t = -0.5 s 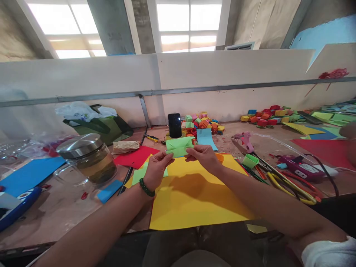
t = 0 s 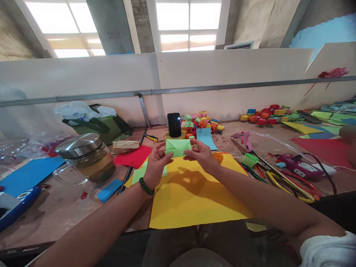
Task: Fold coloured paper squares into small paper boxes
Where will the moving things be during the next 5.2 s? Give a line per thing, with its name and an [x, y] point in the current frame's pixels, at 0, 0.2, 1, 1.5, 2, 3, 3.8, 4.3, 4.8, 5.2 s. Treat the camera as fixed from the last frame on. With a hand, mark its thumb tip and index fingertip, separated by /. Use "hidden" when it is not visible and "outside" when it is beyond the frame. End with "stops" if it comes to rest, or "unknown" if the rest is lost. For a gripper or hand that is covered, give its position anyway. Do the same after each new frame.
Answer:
light green folded paper: [178, 148] [178, 148] [178, 149] [176, 152] [177, 153] [179, 155] [175, 157] [182, 163] stops
left hand: [175, 153]/[167, 144] [178, 155]/[175, 151] [178, 155]/[176, 161] [180, 157]/[178, 156] [177, 154]/[177, 155] [178, 158]/[178, 157] [167, 153]/[174, 159] [179, 159]/[176, 166] [181, 165]/[178, 168] [180, 165]/[175, 174]
right hand: [183, 150]/[186, 142] [184, 151]/[185, 142] [182, 155]/[182, 148] [180, 157]/[180, 152] [181, 156]/[182, 152] [184, 159]/[180, 153] [187, 160]/[177, 159] [186, 161]/[180, 159] [183, 175]/[179, 170] [184, 174]/[176, 167]

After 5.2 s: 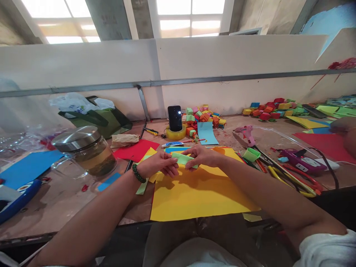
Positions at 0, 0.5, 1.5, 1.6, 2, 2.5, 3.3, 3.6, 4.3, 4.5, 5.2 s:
light green folded paper: [183, 159] [184, 163] [181, 156] [183, 157] [184, 158] [183, 160] [185, 164] [186, 168] [185, 161] [185, 160] [182, 158]
right hand: [185, 168]/[177, 161] [188, 170]/[178, 163] [186, 163]/[174, 155] [188, 163]/[175, 155] [188, 164]/[176, 155] [187, 169]/[178, 159] [185, 174]/[187, 173] [187, 179]/[191, 180] [187, 169]/[192, 170] [188, 168]/[191, 170] [184, 157]/[187, 161]

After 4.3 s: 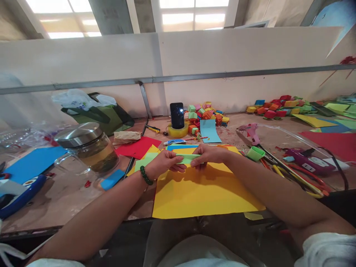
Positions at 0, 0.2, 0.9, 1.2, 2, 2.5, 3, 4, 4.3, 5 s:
light green folded paper: [187, 159] [187, 158] [185, 156] [185, 153] [183, 153] [184, 159] [185, 162] [189, 158] [190, 156] [186, 155]
left hand: [187, 158]/[183, 165] [187, 160]/[185, 163] [186, 156]/[184, 162] [185, 154]/[184, 159] [190, 157]/[186, 163] [188, 153]/[189, 165] [190, 157]/[189, 169] [189, 159]/[185, 164] [188, 157]/[184, 162] [183, 149]/[179, 163]
right hand: [189, 167]/[194, 168] [190, 166]/[193, 168] [186, 155]/[190, 158] [188, 149]/[188, 153] [184, 156]/[192, 160] [187, 155]/[196, 159] [185, 156]/[186, 157] [191, 153]/[192, 156] [190, 152]/[191, 156] [192, 150]/[195, 154]

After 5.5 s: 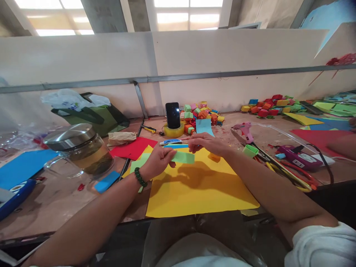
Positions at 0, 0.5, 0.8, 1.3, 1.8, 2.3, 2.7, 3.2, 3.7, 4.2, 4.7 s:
light green folded paper: [183, 158] [182, 157] [180, 151] [177, 148] [182, 161] [182, 166] [186, 164] [186, 167] [184, 158] [180, 159] [185, 162]
left hand: [179, 150]/[173, 162] [183, 161]/[174, 164] [180, 157]/[173, 158] [178, 150]/[177, 158] [184, 167]/[184, 159] [184, 172]/[182, 167] [183, 179]/[180, 182] [175, 183]/[172, 186] [178, 163]/[174, 159] [176, 160]/[182, 151] [181, 177]/[182, 183]
right hand: [185, 147]/[191, 152] [184, 166]/[190, 165] [187, 163]/[192, 163] [180, 163]/[183, 162] [189, 169]/[187, 168] [190, 165]/[188, 167] [187, 171]/[186, 161] [196, 169]/[190, 158] [189, 156]/[186, 156] [184, 158]/[180, 140] [187, 172]/[183, 147]

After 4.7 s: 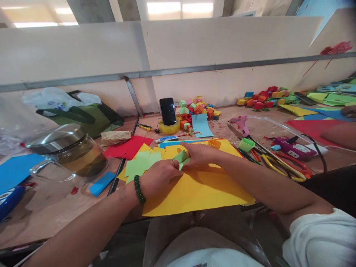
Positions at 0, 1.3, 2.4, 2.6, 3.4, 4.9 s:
light green folded paper: [182, 159] [176, 160] [176, 159] [176, 159] [173, 161] [174, 147]
left hand: [177, 175]/[180, 180] [169, 161]/[175, 156] unknown
right hand: [184, 168]/[179, 143] [183, 157]/[179, 155] [186, 156]/[178, 144] [185, 157]/[177, 151] [179, 148]/[171, 149] [182, 145]/[178, 128]

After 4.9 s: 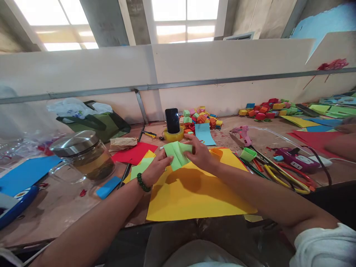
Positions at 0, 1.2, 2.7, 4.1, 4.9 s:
light green folded paper: [178, 154] [177, 151] [176, 153] [177, 143] [173, 144]
left hand: [178, 156]/[179, 147] [173, 153]/[173, 150] [175, 152]/[175, 149] [175, 151]/[176, 152] [173, 149]/[169, 145]
right hand: [186, 152]/[182, 136] [185, 151]/[182, 138] [181, 153]/[181, 142] [185, 147]/[183, 149] [182, 147]/[189, 146]

